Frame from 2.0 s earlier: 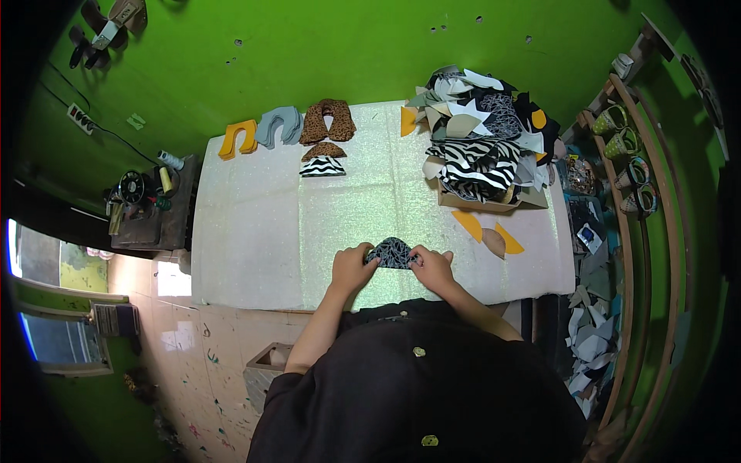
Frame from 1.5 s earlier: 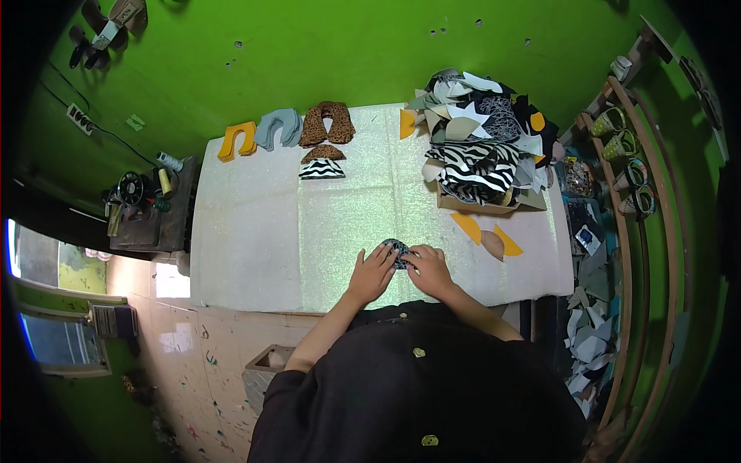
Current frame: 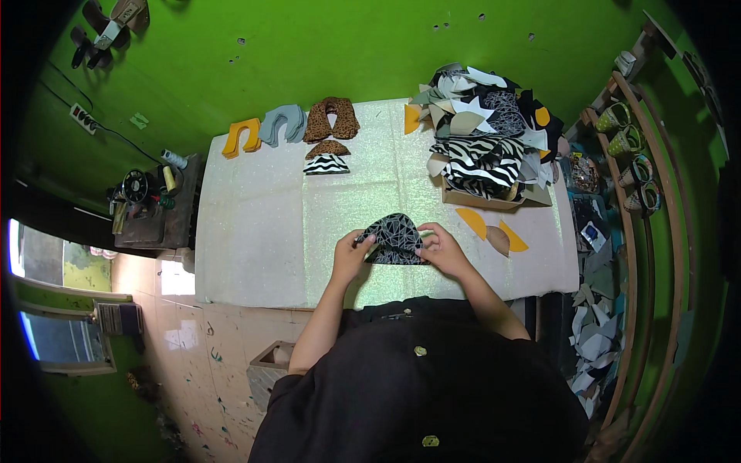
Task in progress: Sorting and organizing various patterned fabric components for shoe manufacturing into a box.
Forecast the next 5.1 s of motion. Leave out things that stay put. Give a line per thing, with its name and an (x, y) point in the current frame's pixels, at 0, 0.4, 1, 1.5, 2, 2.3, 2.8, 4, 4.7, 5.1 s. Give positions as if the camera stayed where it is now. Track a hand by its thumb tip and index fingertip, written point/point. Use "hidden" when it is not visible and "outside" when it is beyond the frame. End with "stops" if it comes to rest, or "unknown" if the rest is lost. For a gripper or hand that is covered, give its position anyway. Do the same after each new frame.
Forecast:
black patterned half-moon fabric piece: (393, 233) (397, 247) (396, 250) (400, 250) (400, 250) (400, 250) hidden hidden hidden hidden
black patterned half-moon fabric piece: hidden hidden hidden hidden hidden (420, 233) (407, 250) (395, 251) (405, 254) (405, 254)
left hand: (375, 239)/(375, 239) (377, 259)/(365, 258) (376, 260)/(364, 256) (389, 260)/(394, 253) (389, 261)/(394, 253) (370, 236)/(374, 223) (385, 251)/(383, 252) (379, 270)/(373, 253) (394, 262)/(395, 244) (400, 258)/(402, 252)
right hand: (418, 254)/(421, 229) (421, 259)/(424, 246) (420, 262)/(418, 250) (450, 214)/(451, 210) (476, 199)/(474, 194) (441, 236)/(441, 232) (417, 246)/(422, 226) (413, 270)/(418, 248) (436, 226)/(439, 216) (460, 191)/(464, 189)

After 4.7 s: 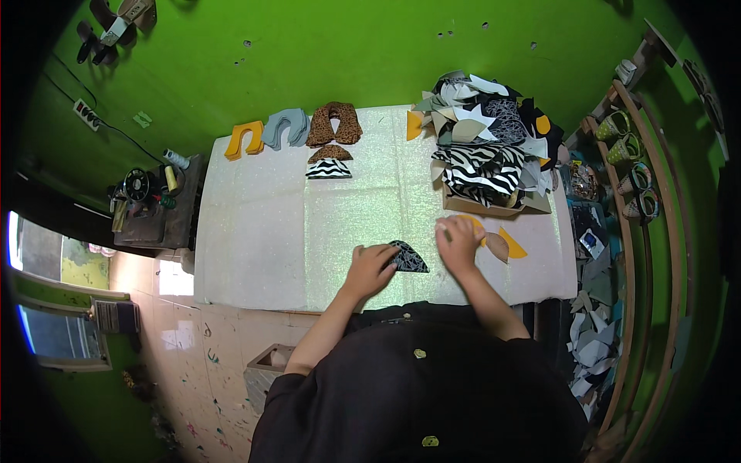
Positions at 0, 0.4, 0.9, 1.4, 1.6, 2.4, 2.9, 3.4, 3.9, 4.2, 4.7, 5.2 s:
black patterned half-moon fabric piece: hidden hidden hidden (427, 239) (409, 254) (397, 256) (398, 256) (401, 258) (401, 258) (401, 258) (401, 258) hidden
black patterned half-moon fabric piece: hidden hidden hidden hidden hidden hidden hidden hidden (467, 188) (460, 187) (449, 143) (425, 260)
stack of large zebra-print uppers with grey backing: (480, 170) (480, 170) (483, 167) (480, 171) (480, 171) (480, 171) (480, 171) (481, 169) (487, 151) (481, 149) (491, 148) (478, 158)
left hand: (393, 268)/(395, 250) (400, 263)/(402, 258) (399, 262)/(401, 254) (382, 233)/(388, 228) (394, 245)/(381, 216) (381, 256)/(376, 256) (380, 257)/(380, 251) (403, 219)/(411, 211) (457, 189)/(451, 165) (447, 191)/(450, 180) (451, 150)/(455, 124) (424, 244)/(422, 206)
right hand: (436, 232)/(438, 223) (459, 198)/(463, 196) (465, 194)/(466, 192) (441, 247)/(443, 242) (427, 256)/(427, 243) (417, 262)/(421, 252) (418, 265)/(417, 260) (481, 202)/(483, 187) (484, 165)/(485, 144) (484, 163)/(486, 143) (490, 165)/(490, 156) (432, 259)/(436, 236)

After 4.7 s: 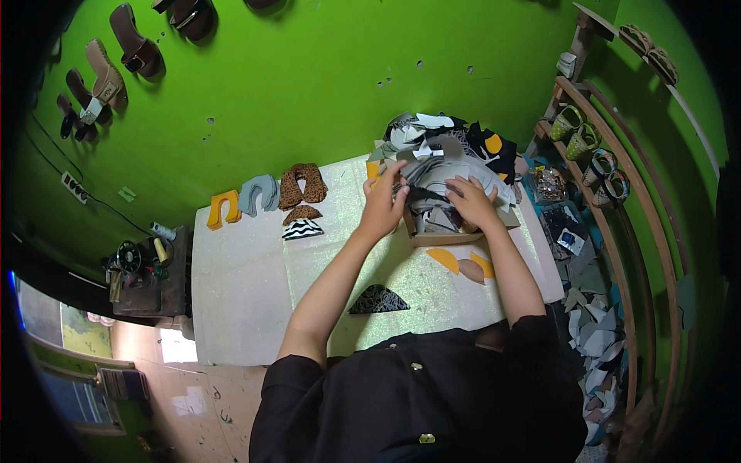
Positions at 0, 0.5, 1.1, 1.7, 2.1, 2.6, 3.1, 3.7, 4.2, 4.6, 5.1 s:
black patterned half-moon fabric piece: (399, 188) (395, 298) (374, 287) (380, 298) (381, 303) (380, 306) (382, 301) (380, 293) stops
stack of large zebra-print uppers with grey backing: (446, 179) (437, 192) (437, 192) (437, 192) (437, 192) (437, 192) (437, 192) (436, 198) (431, 185) (428, 174) (434, 160)
left hand: (404, 193)/(403, 168) (394, 284)/(384, 251) (367, 297)/(364, 297) (368, 306)/(358, 301) (371, 312)/(362, 303) (371, 315)/(366, 302) (369, 311)/(366, 299) (379, 260)/(363, 229) (404, 233)/(407, 205) (414, 229)/(431, 209) (426, 184)/(422, 172)
right hand: (447, 197)/(447, 187) (404, 296)/(404, 274) (399, 288)/(399, 288) (405, 303)/(410, 304) (396, 310)/(404, 300) (397, 313)/(395, 301) (397, 305)/(396, 292) (442, 230)/(451, 196) (441, 218)/(438, 178) (444, 191)/(445, 166) (448, 195)/(446, 178)

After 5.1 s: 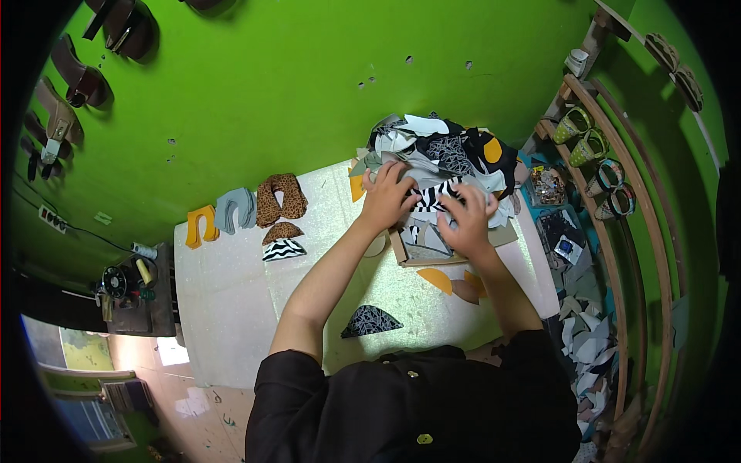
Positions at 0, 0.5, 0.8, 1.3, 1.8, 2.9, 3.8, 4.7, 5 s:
stack of large zebra-print uppers with grey backing: (426, 174) (424, 167) (426, 174) (432, 198) stops
zebra-print half-moon fabric piece: hidden (412, 233) (419, 245) (425, 240) (366, 269) (379, 325) (349, 280) hidden hidden
zebra-print half-moon fabric piece: hidden hidden hidden hidden hidden hidden hidden (363, 291) (345, 289)
left hand: (417, 200)/(413, 187) (416, 198)/(411, 177) (416, 208)/(418, 194) (408, 237)/(402, 233) (363, 266)/(372, 267) (374, 331)/(372, 326) (337, 282)/(330, 272) (362, 284)/(362, 285) (341, 283)/(336, 282)
right hand: (443, 216)/(440, 199) (430, 247)/(426, 246) (442, 260)/(437, 259) (446, 233)/(445, 226) (407, 298)/(400, 291) (392, 327)/(391, 321) (444, 275)/(450, 262) (391, 316)/(391, 298) (414, 302)/(415, 283)

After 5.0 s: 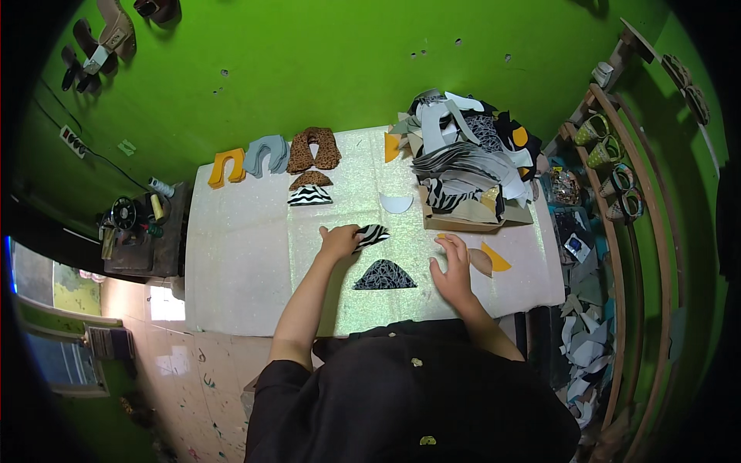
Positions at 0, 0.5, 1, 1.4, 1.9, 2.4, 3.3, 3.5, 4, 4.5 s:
zebra-print half-moon fabric piece: hidden hidden (445, 203) (447, 208) (448, 210) (450, 210) (439, 164) (439, 164) (428, 178) (431, 251)
zebra-print half-moon fabric pieces with grey backing: hidden hidden hidden hidden hidden hidden hidden hidden (439, 211) (433, 291)
left hand: (361, 239)/(356, 239) (378, 220)/(375, 203) (430, 209)/(436, 198) (433, 211)/(433, 203) (447, 220)/(436, 208) (441, 228)/(437, 213) (443, 190)/(429, 187) (442, 192)/(431, 190) (430, 209)/(418, 208) (436, 273)/(433, 267)
right hand: (433, 262)/(438, 242) (448, 199)/(459, 168) (452, 183)/(459, 150) unknown

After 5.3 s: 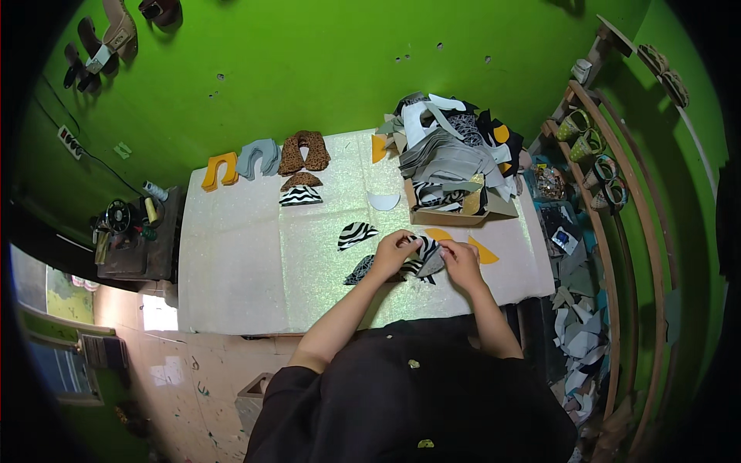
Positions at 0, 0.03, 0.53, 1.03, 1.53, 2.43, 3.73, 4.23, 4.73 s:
zebra-print half-moon fabric piece: (424, 250) (425, 249) (383, 230) (364, 233) (365, 235) (355, 241) (327, 248) hidden hidden
zebra-print half-moon fabric piece: hidden hidden hidden (430, 249) (430, 249) (430, 249) (400, 238) (347, 248) (348, 248)
zebra-print half-moon fabric pieces with grey backing: (417, 270) (417, 270) (417, 270) (417, 270) (417, 270) (417, 270) (417, 270) (428, 264) (433, 261)
left hand: (419, 244)/(416, 242) (419, 244)/(416, 242) (366, 237)/(367, 233) (351, 243)/(343, 238) (360, 249)/(350, 235) (348, 248)/(345, 243) (372, 248)/(372, 237) (333, 254)/(326, 255) (334, 247)/(329, 238)
right hand: (442, 255)/(441, 245) (443, 255)/(442, 245) (402, 241)/(403, 229) (380, 234)/(381, 228) (375, 242)/(381, 227) (367, 249)/(364, 236) (396, 239)/(397, 232) (429, 237)/(430, 229) (430, 274)/(443, 261)

